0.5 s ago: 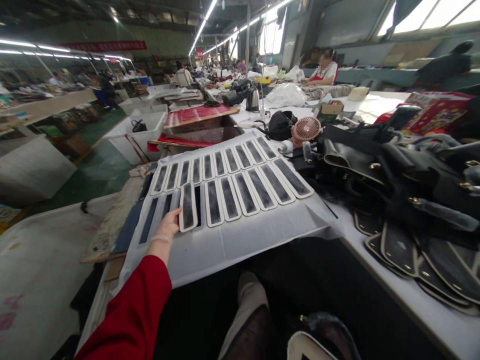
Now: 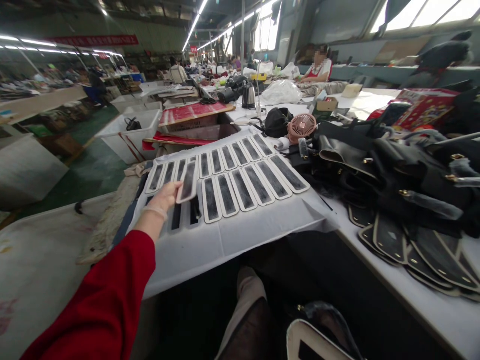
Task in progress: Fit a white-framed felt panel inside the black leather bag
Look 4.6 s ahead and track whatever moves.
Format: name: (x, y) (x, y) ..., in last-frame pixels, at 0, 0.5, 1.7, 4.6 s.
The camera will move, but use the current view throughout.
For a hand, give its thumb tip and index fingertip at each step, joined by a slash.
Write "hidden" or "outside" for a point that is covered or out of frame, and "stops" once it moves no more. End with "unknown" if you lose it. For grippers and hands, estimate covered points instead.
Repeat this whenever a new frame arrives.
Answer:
black leather handbag: (323, 338) (323, 338) outside outside
white-framed felt panel: (188, 180) (255, 210) outside outside
left hand: (182, 177)/(186, 179) (244, 218)/(242, 221) outside/(334, 346) (278, 317)/(295, 311)

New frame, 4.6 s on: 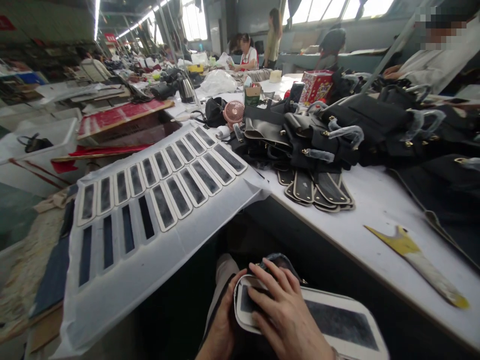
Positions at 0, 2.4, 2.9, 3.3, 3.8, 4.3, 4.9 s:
black leather handbag: (293, 305) hidden hidden hidden (298, 281) (307, 282) (300, 287)
white-framed felt panel: (311, 320) hidden hidden hidden (314, 304) (320, 309) (314, 310)

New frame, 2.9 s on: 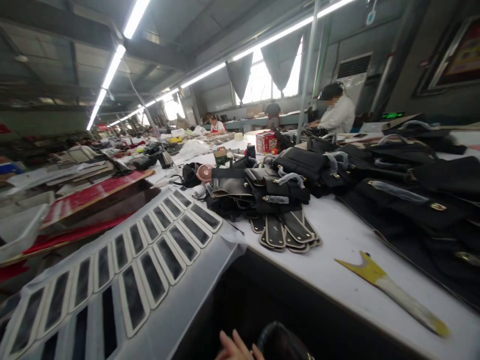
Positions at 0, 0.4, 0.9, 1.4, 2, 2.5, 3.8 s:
black leather handbag: hidden hidden (283, 356) (292, 352) outside outside outside

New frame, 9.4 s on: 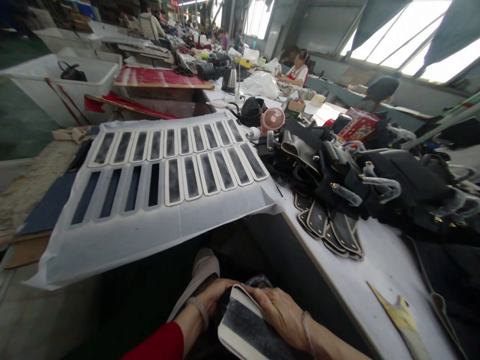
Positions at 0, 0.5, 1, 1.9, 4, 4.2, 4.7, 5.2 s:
black leather handbag: (253, 320) (249, 318) (258, 318) (285, 329) (289, 340) (270, 330) (285, 350) (287, 330)
white-framed felt panel: (255, 332) (252, 332) (259, 335) (286, 350) (285, 341) (285, 347) (288, 357) (288, 339)
right hand: (254, 288)/(237, 288) (241, 287)/(229, 276) (244, 292)/(230, 275) (299, 325)/(280, 304) unknown

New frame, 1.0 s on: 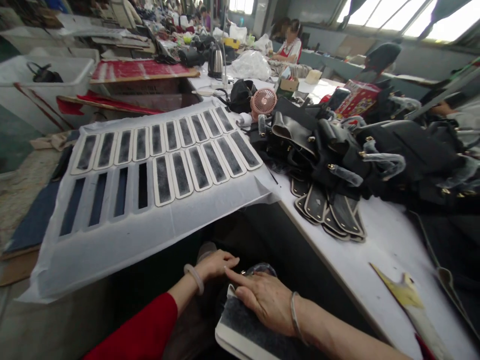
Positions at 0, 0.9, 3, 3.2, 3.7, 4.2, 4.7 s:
black leather handbag: (255, 315) (284, 323) (289, 334) (270, 323) (285, 346) (286, 324) (279, 330)
white-framed felt panel: (257, 333) (285, 346) (284, 335) (285, 342) (288, 353) (288, 334) (284, 332)
right hand: (239, 289)/(226, 272) (298, 318)/(279, 297) unknown

